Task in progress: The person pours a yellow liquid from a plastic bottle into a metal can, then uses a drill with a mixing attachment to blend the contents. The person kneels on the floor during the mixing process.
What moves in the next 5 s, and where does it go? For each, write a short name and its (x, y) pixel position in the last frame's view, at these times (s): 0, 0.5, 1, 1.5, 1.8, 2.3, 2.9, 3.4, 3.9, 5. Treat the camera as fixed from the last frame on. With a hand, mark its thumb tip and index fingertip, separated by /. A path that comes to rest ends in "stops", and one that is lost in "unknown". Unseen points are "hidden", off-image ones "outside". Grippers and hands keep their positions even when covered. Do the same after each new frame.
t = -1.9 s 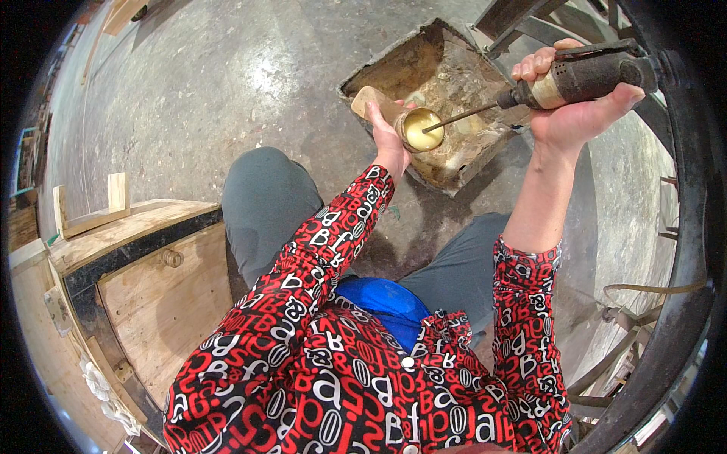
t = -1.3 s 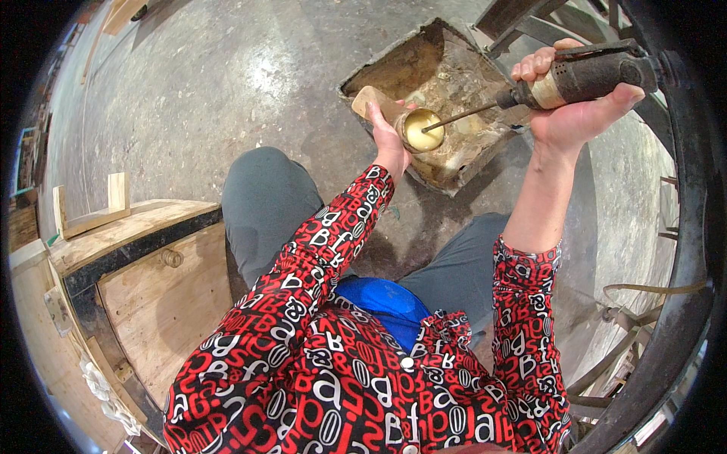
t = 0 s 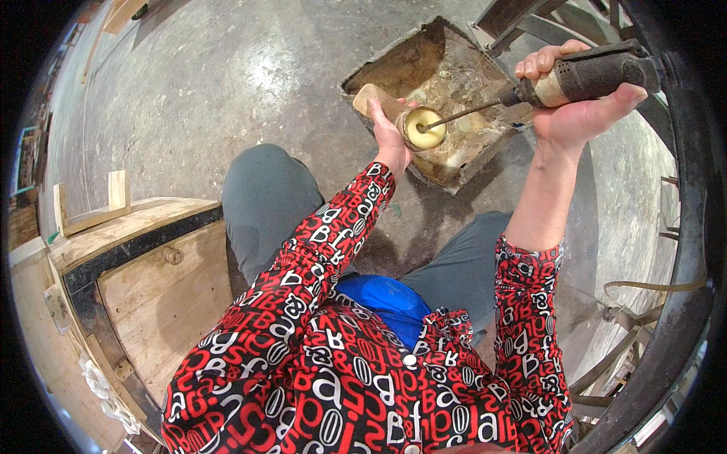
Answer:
small can of yellow mixture with flat tan paddle: (421, 127) (421, 127) (421, 126) (422, 127) (422, 127) (428, 136) stops
right hand: (647, 116)/(563, 52) (645, 114)/(562, 50) (645, 115)/(562, 51) (644, 110)/(561, 49) (646, 111)/(562, 49) (643, 104)/(559, 51) (640, 104)/(556, 50) (642, 106)/(560, 52) (640, 102)/(556, 49) (634, 91)/(556, 47)

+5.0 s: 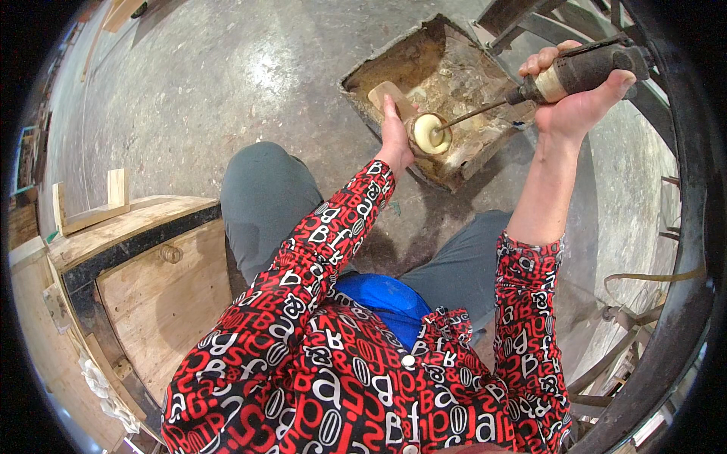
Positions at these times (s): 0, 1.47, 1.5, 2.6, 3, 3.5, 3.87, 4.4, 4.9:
black drill with mixing attachment: (575, 73) (579, 77) (577, 76) (576, 77) (580, 78) (577, 77) (577, 78) (582, 85) (587, 89)
left hand: (385, 95)/(417, 105) (379, 97)/(415, 103) (378, 98)/(414, 103) (381, 101)/(420, 108) (384, 100)/(421, 109) (377, 99)/(415, 106) (368, 96)/(407, 98) stops
right hand: (635, 89)/(556, 45) (647, 108)/(566, 49) (645, 105)/(563, 47) (643, 107)/(563, 50) (646, 106)/(565, 50) (638, 96)/(562, 48) (642, 101)/(564, 48) (653, 123)/(576, 57) (658, 135)/(579, 59)

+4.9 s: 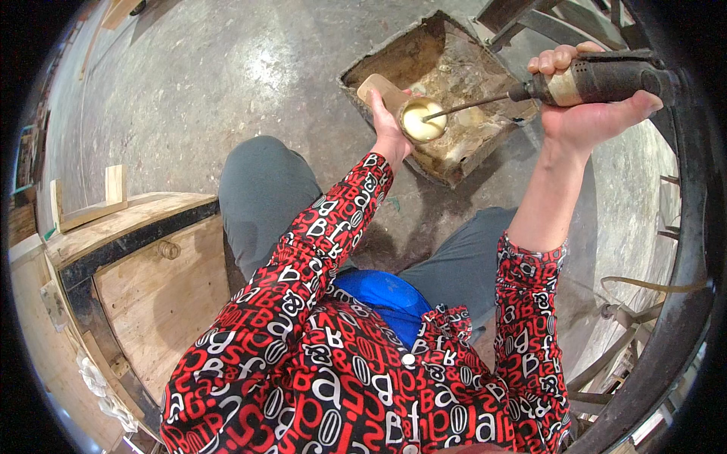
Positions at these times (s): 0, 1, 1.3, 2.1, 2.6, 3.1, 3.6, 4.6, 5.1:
black drill with mixing attachment: (588, 81) (583, 77) (584, 79) (581, 79) (584, 78) (585, 81) (585, 82) (569, 72) (580, 77)
right hand: (660, 128)/(580, 50) (655, 134)/(563, 42) (658, 139)/(568, 46) (656, 139)/(564, 45) (654, 125)/(571, 44) (656, 129)/(570, 49) (661, 140)/(574, 52) (646, 124)/(551, 41) (651, 123)/(568, 48)

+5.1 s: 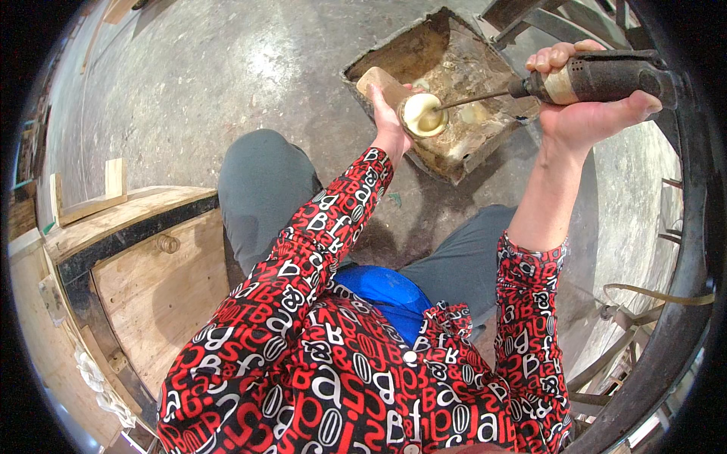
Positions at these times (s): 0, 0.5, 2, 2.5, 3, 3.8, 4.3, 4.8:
right hand: (658, 130)/(577, 50) (662, 140)/(577, 52) (657, 137)/(572, 49) (661, 143)/(575, 52) (661, 148)/(575, 52) (660, 146)/(574, 52) (662, 150)/(576, 54) (663, 157)/(577, 54)

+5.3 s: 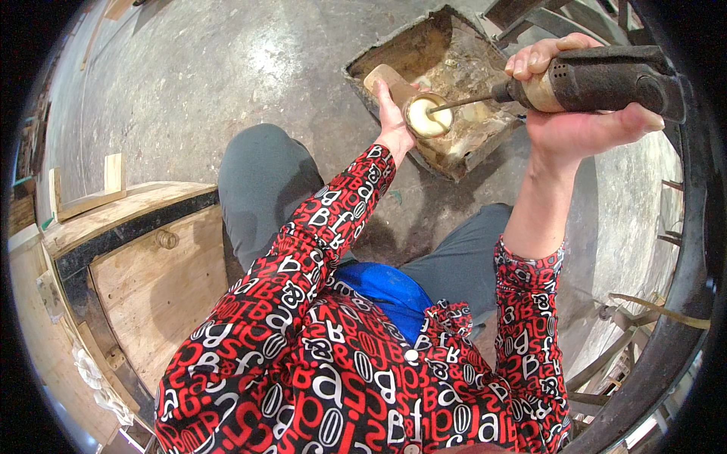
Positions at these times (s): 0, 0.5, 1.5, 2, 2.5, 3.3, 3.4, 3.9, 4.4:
right hand: (661, 159)/(562, 44) (658, 148)/(570, 45) (661, 160)/(572, 50) (661, 160)/(567, 46) (662, 156)/(577, 50) (662, 158)/(578, 53) (664, 159)/(578, 52) (667, 164)/(573, 50) (662, 156)/(572, 55)

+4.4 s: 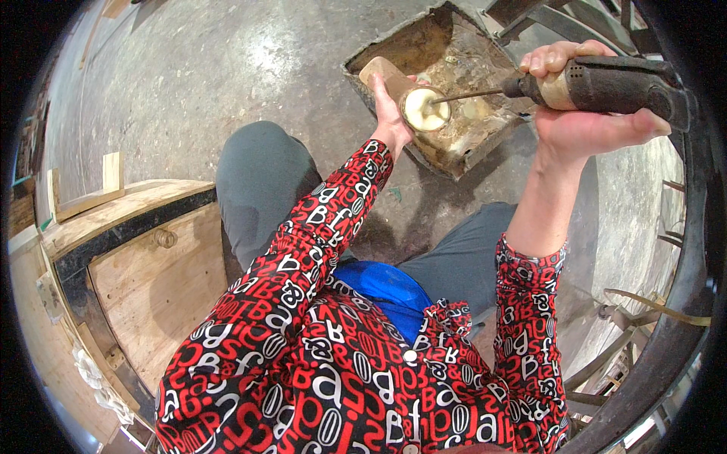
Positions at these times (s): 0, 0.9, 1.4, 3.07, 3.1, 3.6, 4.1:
right hand: (667, 158)/(576, 52) (671, 163)/(583, 55) (668, 174)/(571, 44) (665, 167)/(570, 37) (665, 167)/(569, 36) (668, 172)/(573, 36) (670, 176)/(577, 37)

